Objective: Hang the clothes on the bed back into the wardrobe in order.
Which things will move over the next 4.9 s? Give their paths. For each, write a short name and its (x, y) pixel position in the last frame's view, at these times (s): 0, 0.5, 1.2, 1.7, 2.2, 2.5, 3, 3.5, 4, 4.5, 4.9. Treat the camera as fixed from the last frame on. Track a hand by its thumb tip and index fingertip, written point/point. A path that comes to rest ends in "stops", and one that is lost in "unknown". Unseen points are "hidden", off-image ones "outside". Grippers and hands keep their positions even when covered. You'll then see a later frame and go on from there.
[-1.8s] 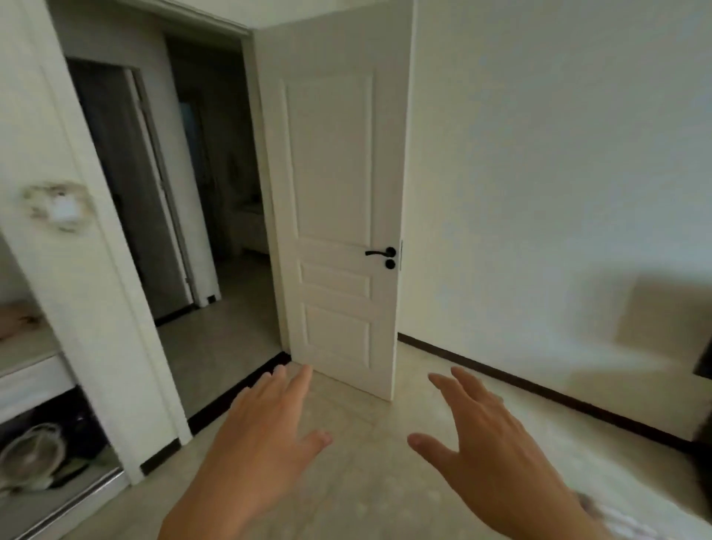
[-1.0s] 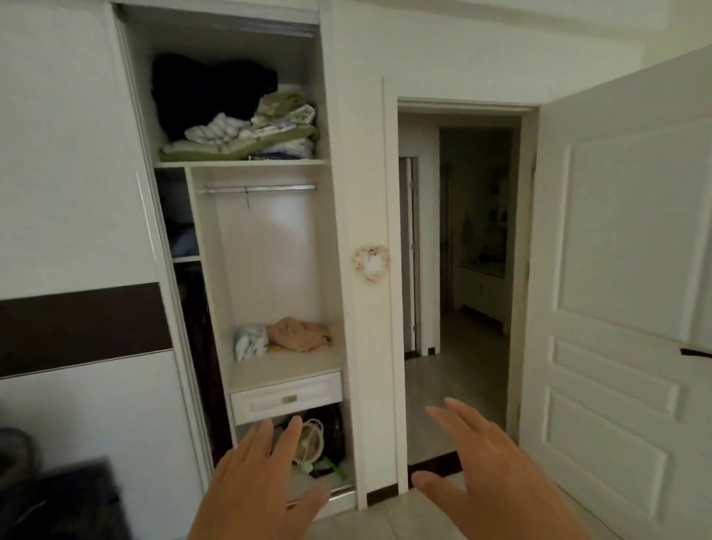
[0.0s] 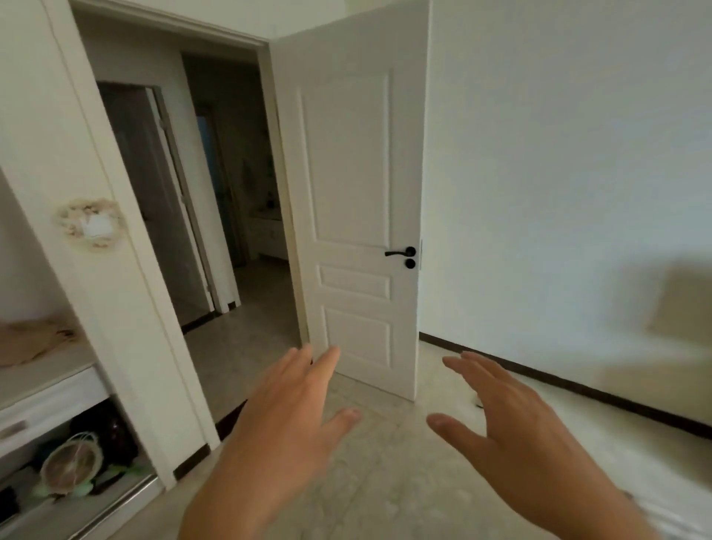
plaid blouse on a hanger: outside outside outside outside outside outside outside outside outside outside (490, 444)
left hand: (368, 394)/(339, 323) outside outside outside outside outside outside outside outside (675, 457)/(683, 445) (411, 326)/(414, 334)
right hand: (425, 407)/(440, 338) outside outside unknown

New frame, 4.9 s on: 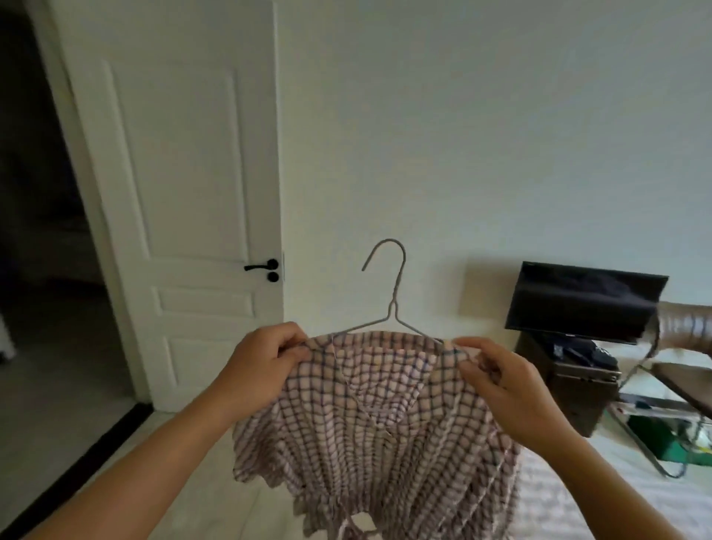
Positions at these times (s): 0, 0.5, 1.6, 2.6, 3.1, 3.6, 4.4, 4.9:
plaid blouse on a hanger: (384, 445) (170, 420) outside hidden hidden hidden hidden hidden
left hand: (306, 348)/(312, 357) (29, 321)/(47, 321) unknown
right hand: (461, 363)/(450, 349) (229, 292)/(222, 303) outside unknown

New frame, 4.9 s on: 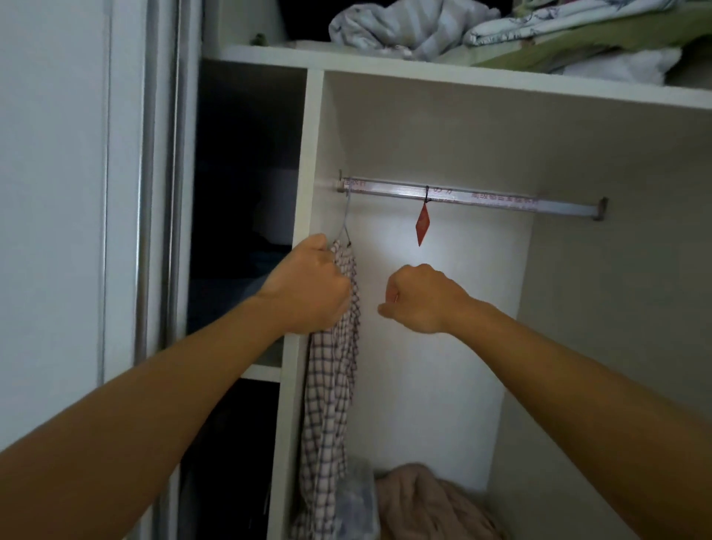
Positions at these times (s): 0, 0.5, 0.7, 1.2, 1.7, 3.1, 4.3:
left hand: (331, 293)/(308, 304) (460, 383)/(432, 370) outside/(581, 514) unknown
right hand: (375, 304)/(392, 305) (497, 380)/(522, 385) outside unknown

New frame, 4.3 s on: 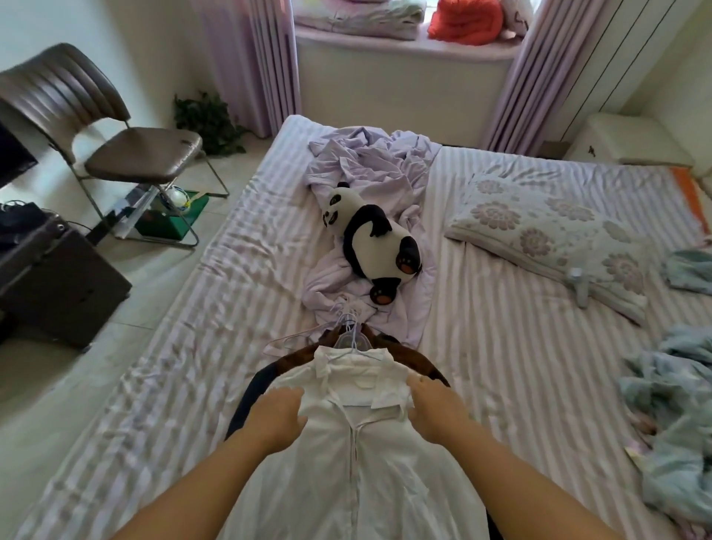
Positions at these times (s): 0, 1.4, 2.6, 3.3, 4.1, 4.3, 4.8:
white collared shirt on a hanger: (354, 479) (353, 490) (328, 506) outside hidden hidden hidden
left hand: (309, 407)/(303, 387) (302, 380)/(305, 379) (190, 455)/(173, 488) unknown
right hand: (409, 399)/(407, 379) (418, 405)/(412, 397) (407, 434)/(420, 464) unknown

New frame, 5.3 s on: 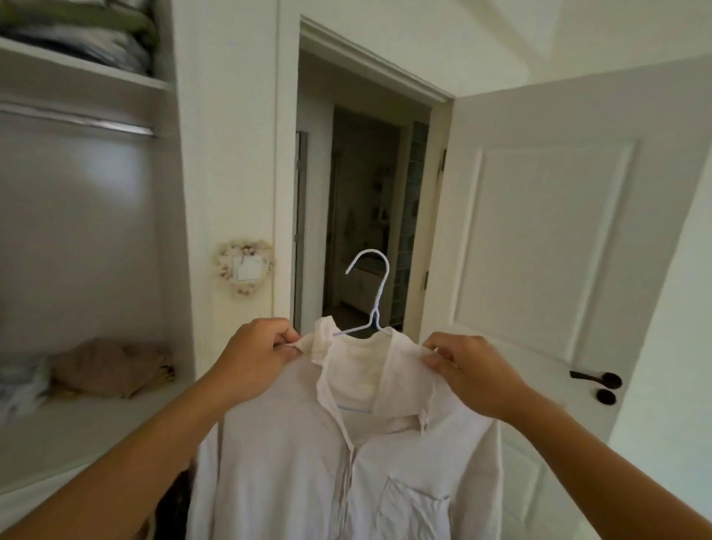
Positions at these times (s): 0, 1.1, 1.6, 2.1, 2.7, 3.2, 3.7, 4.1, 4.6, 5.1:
white collared shirt on a hanger: (350, 468) (4, 357) outside outside outside outside outside outside outside hidden
left hand: (298, 350)/(300, 354) outside outside outside outside outside outside outside (47, 308)/(60, 298) (137, 344)/(174, 317)
right hand: (424, 349)/(421, 366) (65, 254)/(81, 262) (15, 203)/(20, 211) outside/(16, 178) outside outside outside outside/(22, 226) (67, 297)/(92, 286) (157, 342)/(190, 324)

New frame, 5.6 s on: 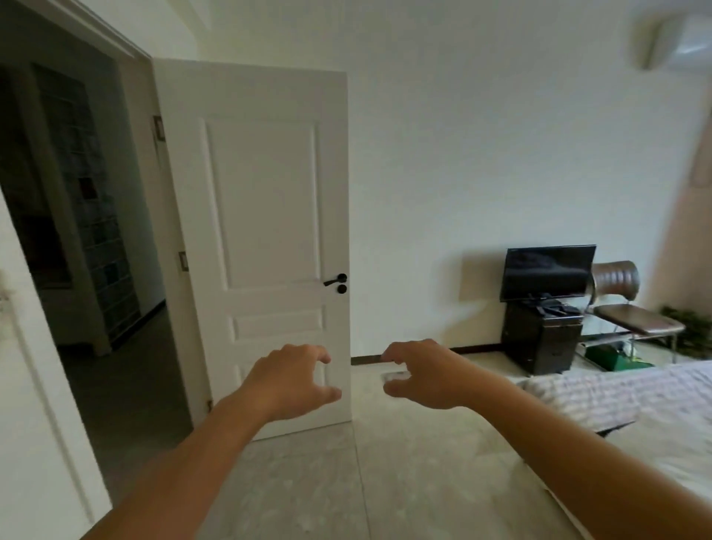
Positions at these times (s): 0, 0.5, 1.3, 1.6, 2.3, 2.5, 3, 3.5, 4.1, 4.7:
left hand: (348, 390)/(333, 355) (537, 371)/(517, 340) (631, 348)/(628, 331) (685, 359)/(682, 343) outside outside outside outside outside outside
right hand: (382, 382)/(382, 354) (574, 372)/(566, 347) (675, 357)/(685, 346) outside outside outside outside outside outside outside

